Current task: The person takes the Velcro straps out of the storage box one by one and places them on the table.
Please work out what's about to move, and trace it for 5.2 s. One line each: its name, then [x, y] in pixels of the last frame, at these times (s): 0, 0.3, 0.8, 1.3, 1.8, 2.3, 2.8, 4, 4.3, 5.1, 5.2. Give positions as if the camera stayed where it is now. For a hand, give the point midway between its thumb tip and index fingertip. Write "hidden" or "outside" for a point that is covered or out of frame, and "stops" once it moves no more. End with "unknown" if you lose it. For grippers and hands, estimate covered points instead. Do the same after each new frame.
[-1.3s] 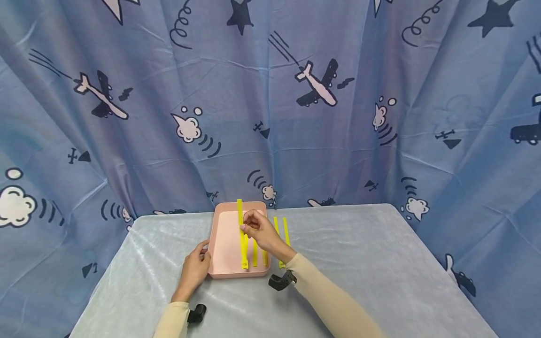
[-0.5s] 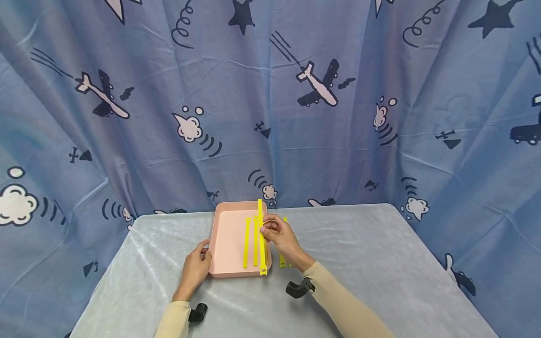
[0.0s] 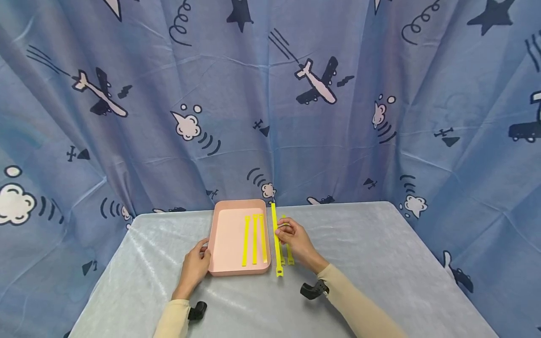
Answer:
yellow Velcro strap: [276, 239] [284, 241] [293, 237] [297, 235] stops
right hand: [285, 227] [293, 229] [303, 225] [307, 223] [307, 225] [307, 228] [308, 228] [287, 224] [280, 225] [260, 228] [259, 228]

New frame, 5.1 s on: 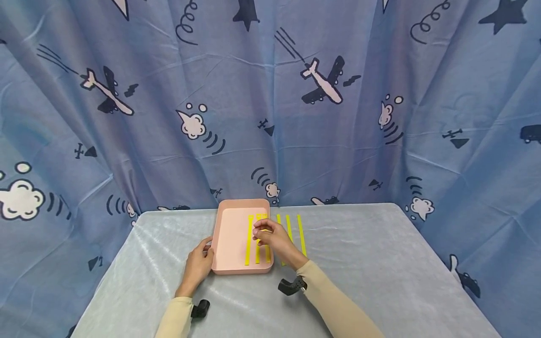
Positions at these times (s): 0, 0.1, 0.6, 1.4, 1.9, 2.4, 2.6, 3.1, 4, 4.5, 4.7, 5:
right hand: [263, 228] [262, 228] [260, 230] [255, 230] [251, 235] [254, 241] [254, 242] [254, 244] [252, 244] [250, 239] [251, 236] [253, 231]

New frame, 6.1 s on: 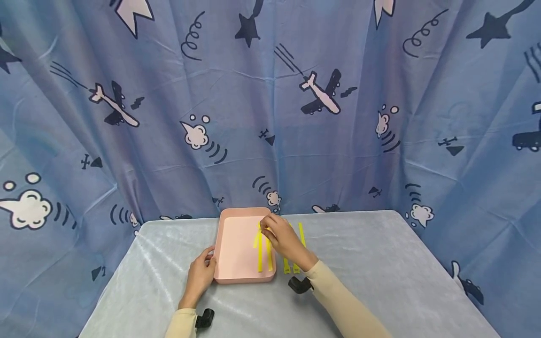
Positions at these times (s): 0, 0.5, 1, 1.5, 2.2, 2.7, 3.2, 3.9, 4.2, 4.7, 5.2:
yellow Velcro strap: [260, 232] [275, 236] [282, 242] [296, 237] [310, 239] [316, 239] [314, 242] stops
right hand: [270, 230] [285, 224] [292, 224] [304, 223] [318, 224] [324, 226] [323, 230] [324, 235] [324, 234] [321, 233] [308, 234]

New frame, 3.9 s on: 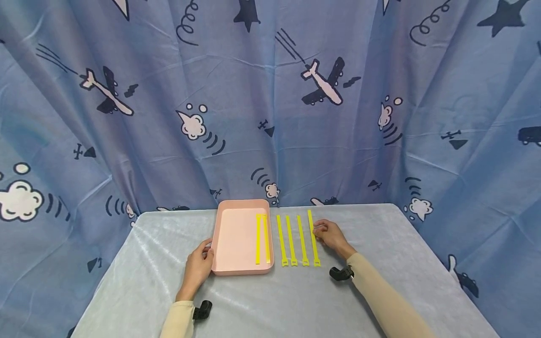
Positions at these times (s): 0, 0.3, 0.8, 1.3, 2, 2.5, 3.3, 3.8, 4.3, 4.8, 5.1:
right hand: [322, 229] [322, 227] [320, 227] [307, 228] [285, 229] [277, 226] [261, 233] [259, 236] [261, 239] stops

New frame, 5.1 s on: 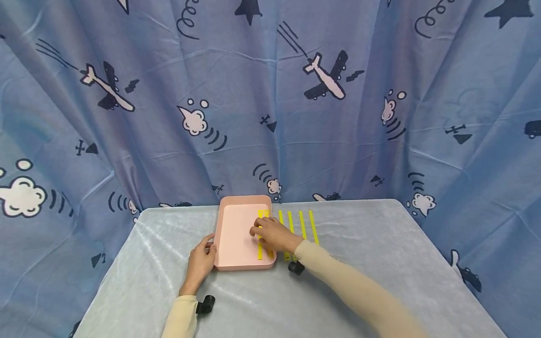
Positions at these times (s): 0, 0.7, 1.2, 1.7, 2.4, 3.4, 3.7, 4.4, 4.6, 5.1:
yellow Velcro strap: [260, 236] [255, 237] [252, 237] [250, 237] [250, 237] [247, 233] [247, 229] [256, 220] [257, 224] [265, 225]
right hand: [265, 239] [263, 241] [256, 243] [256, 245] [257, 243] [258, 231] [256, 228] [264, 215] [267, 212] [275, 208]

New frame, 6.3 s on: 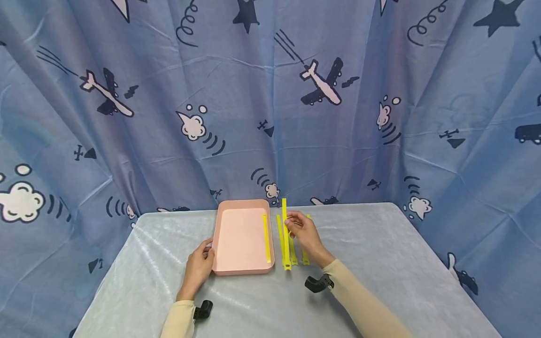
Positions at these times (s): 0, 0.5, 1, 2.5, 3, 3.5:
yellow Velcro strap: [286, 234] [302, 236] [318, 235] [323, 236] stops
right hand: [294, 217] [310, 219] [326, 218] [332, 223] [333, 224] [323, 225]

